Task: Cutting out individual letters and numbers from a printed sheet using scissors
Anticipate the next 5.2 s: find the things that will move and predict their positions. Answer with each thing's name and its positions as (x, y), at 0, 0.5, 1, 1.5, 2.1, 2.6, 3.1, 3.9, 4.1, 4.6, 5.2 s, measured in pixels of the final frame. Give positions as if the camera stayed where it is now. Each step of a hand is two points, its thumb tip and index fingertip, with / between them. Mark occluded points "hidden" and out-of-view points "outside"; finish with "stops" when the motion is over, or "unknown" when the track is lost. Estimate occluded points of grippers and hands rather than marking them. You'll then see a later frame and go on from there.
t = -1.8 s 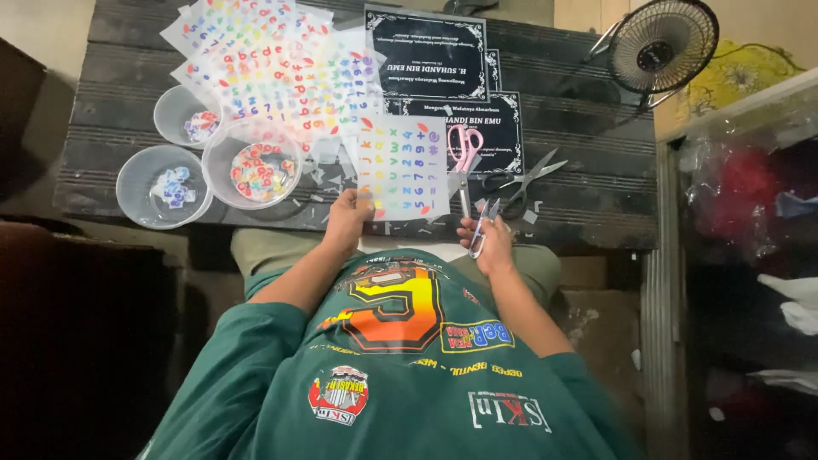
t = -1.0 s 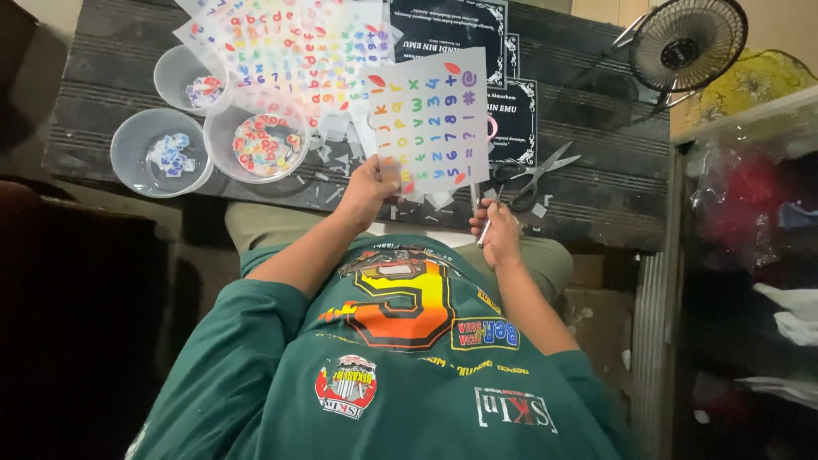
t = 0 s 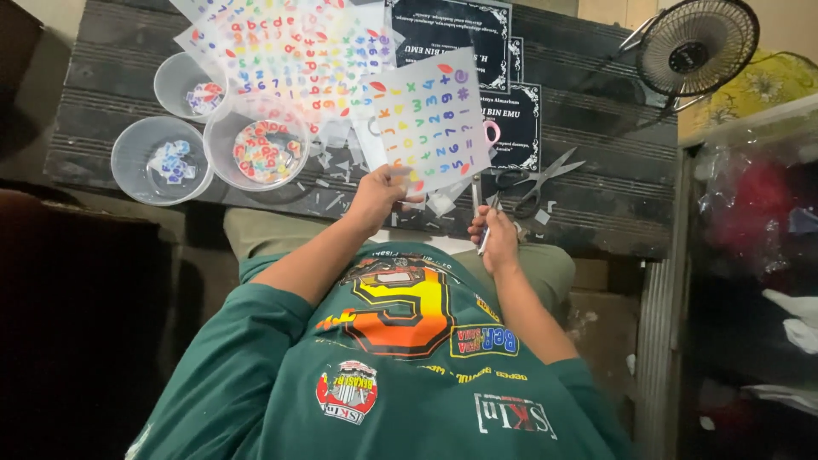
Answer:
rainbow letter and number sheet: (427, 124) (399, 160) (400, 164) (400, 167) (430, 132) (459, 78) (454, 161) (420, 147) (408, 167) (445, 124) (483, 105)
small purple-handled scissors: (487, 227) (486, 229) (486, 228) (485, 231) (460, 240) (448, 212) (440, 211) (452, 228) (445, 226) (433, 222) (446, 204)
left hand: (405, 189)/(410, 170) (388, 197)/(382, 176) (378, 196)/(384, 189) (381, 208)/(377, 197) (403, 184)/(408, 175) (422, 151)/(428, 138) (433, 172)/(439, 159) (388, 196)/(382, 186) (381, 204)/(381, 197) (407, 175)/(409, 169) (430, 169)/(434, 165)
right hand: (493, 209)/(480, 210) (493, 209)/(477, 208) (499, 210)/(481, 207) (490, 210)/(476, 210) (465, 222)/(448, 219) (453, 200)/(432, 198) (448, 212)/(428, 219) (457, 204)/(439, 205) (449, 207)/(430, 208) (437, 214)/(421, 219) (451, 202)/(433, 210)

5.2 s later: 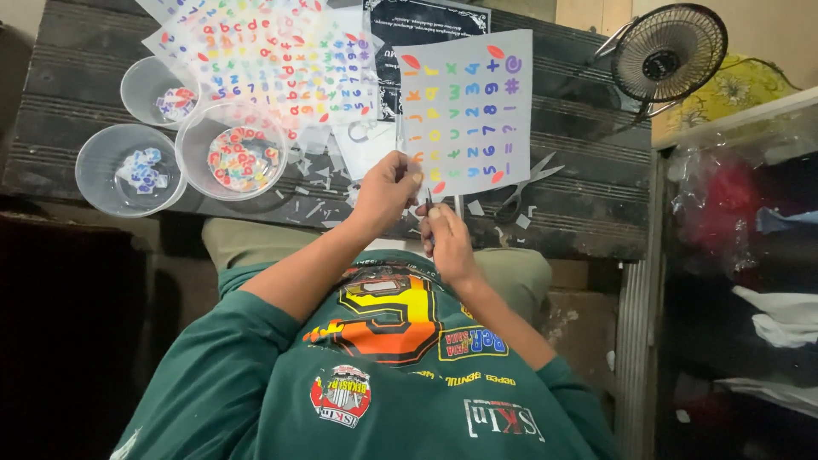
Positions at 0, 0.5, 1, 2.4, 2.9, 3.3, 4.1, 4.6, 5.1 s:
rainbow letter and number sheet: (465, 114) (472, 119) (472, 121) (476, 119) (475, 121) (476, 120) (478, 124) stops
right hand: (435, 210)/(417, 218) (436, 211)/(419, 223) (436, 210)/(419, 223) (437, 208)/(422, 225) (437, 209)/(423, 229) (437, 211)/(422, 225) (439, 209)/(425, 226) (440, 209)/(426, 225) (440, 209)/(429, 232)

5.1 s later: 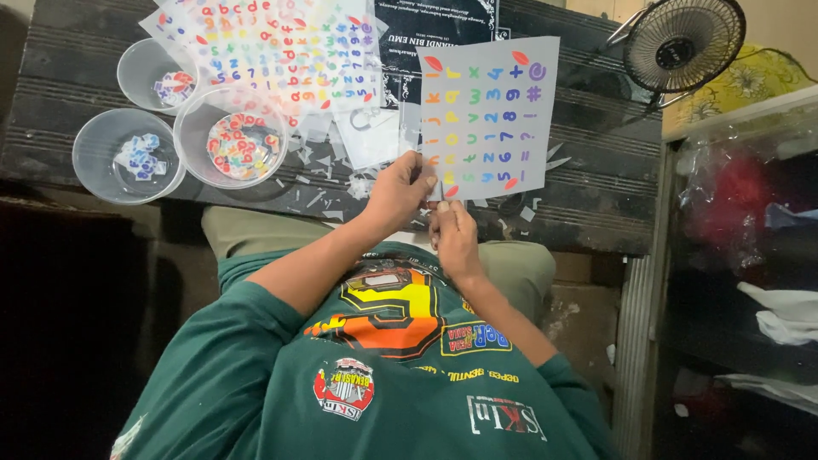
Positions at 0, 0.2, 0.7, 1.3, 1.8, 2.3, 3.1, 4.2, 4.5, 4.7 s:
rainbow letter and number sheet: (487, 119) (485, 118) (488, 118) (491, 121) (490, 119) (490, 118) (491, 122) (475, 122) (483, 136) (483, 141)
small purple-handled scissors: (442, 201) (442, 201) (443, 200) (444, 200) (445, 201) (444, 202) (445, 203) (445, 236) (440, 235) (437, 230)
right hand: (445, 202)/(433, 225) (445, 201)/(434, 225) (445, 201)/(437, 226) (447, 202)/(437, 228) (448, 206)/(438, 229) (449, 203)/(438, 229) (449, 205)/(439, 229) (448, 217)/(428, 220) stops

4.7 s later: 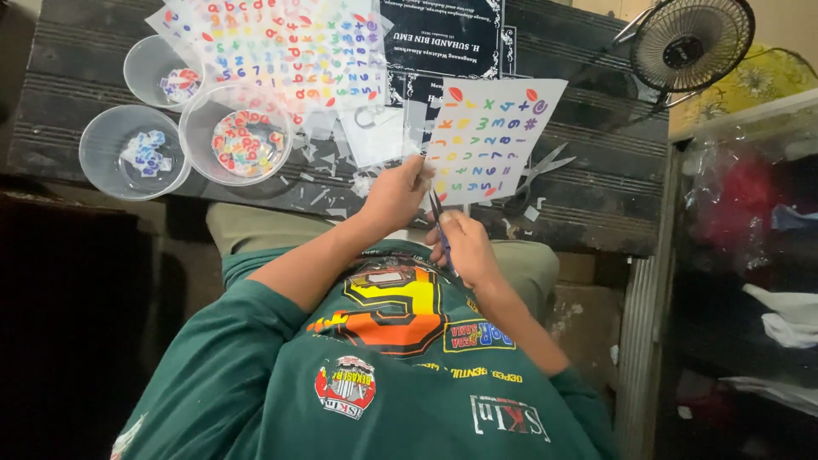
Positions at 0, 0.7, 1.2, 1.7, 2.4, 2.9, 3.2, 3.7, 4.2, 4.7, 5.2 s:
rainbow letter and number sheet: (487, 141) (486, 142) (477, 146) (416, 165) (462, 173) (441, 179) (449, 173) (434, 167) (403, 164) (457, 140) (471, 148)
small purple-handled scissors: (440, 229) (441, 228) (448, 210) (448, 206) (444, 209) (477, 228) (493, 215) (478, 220) (465, 224) (434, 238) (433, 233)
left hand: (425, 183)/(422, 179) (427, 187)/(422, 184) (437, 193)/(431, 188) (431, 190)/(432, 174) (434, 205)/(428, 204) (434, 216)/(445, 187) (427, 188)/(423, 192) (405, 183)/(388, 165) (375, 183)/(370, 170) (404, 161)/(403, 158) (415, 166)/(413, 162)
right hand: (445, 215)/(429, 222) (444, 214)/(429, 223) (452, 209)/(434, 224) (452, 205)/(434, 228) (441, 213)/(439, 216) (486, 195)/(473, 206) (476, 194)/(480, 205) (466, 202)/(463, 212) (475, 204)/(461, 200) (433, 220)/(416, 228) (431, 216)/(418, 236)

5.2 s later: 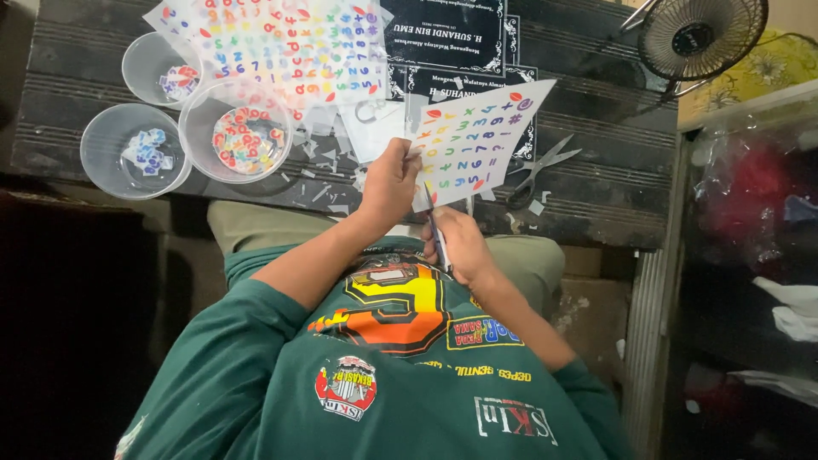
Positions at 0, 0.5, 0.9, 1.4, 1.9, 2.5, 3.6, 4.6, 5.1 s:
rainbow letter and number sheet: (473, 143) (484, 169) (473, 148) (474, 125) (490, 158) (486, 135) (491, 133) stops
small purple-handled scissors: (436, 230) (436, 232) (444, 232) (442, 224) (428, 212) (440, 207) stops
left hand: (416, 162)/(414, 157) (421, 169)/(424, 163) (417, 166)/(417, 158) (423, 164)/(424, 161) (422, 174)/(423, 161) (432, 169)/(427, 168) stops

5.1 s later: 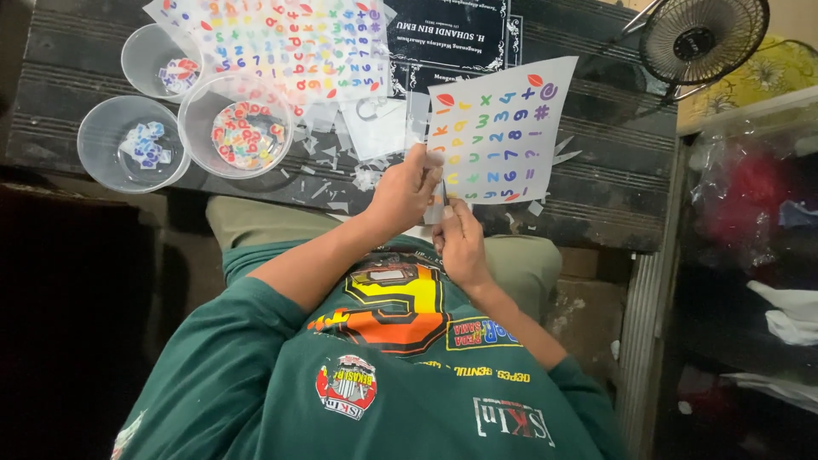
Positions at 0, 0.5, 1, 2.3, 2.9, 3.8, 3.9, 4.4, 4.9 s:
left hand: (440, 170)/(435, 167) (441, 170)/(437, 168) (440, 172)/(434, 171) (439, 169)/(433, 176) (438, 170)/(434, 178) stops

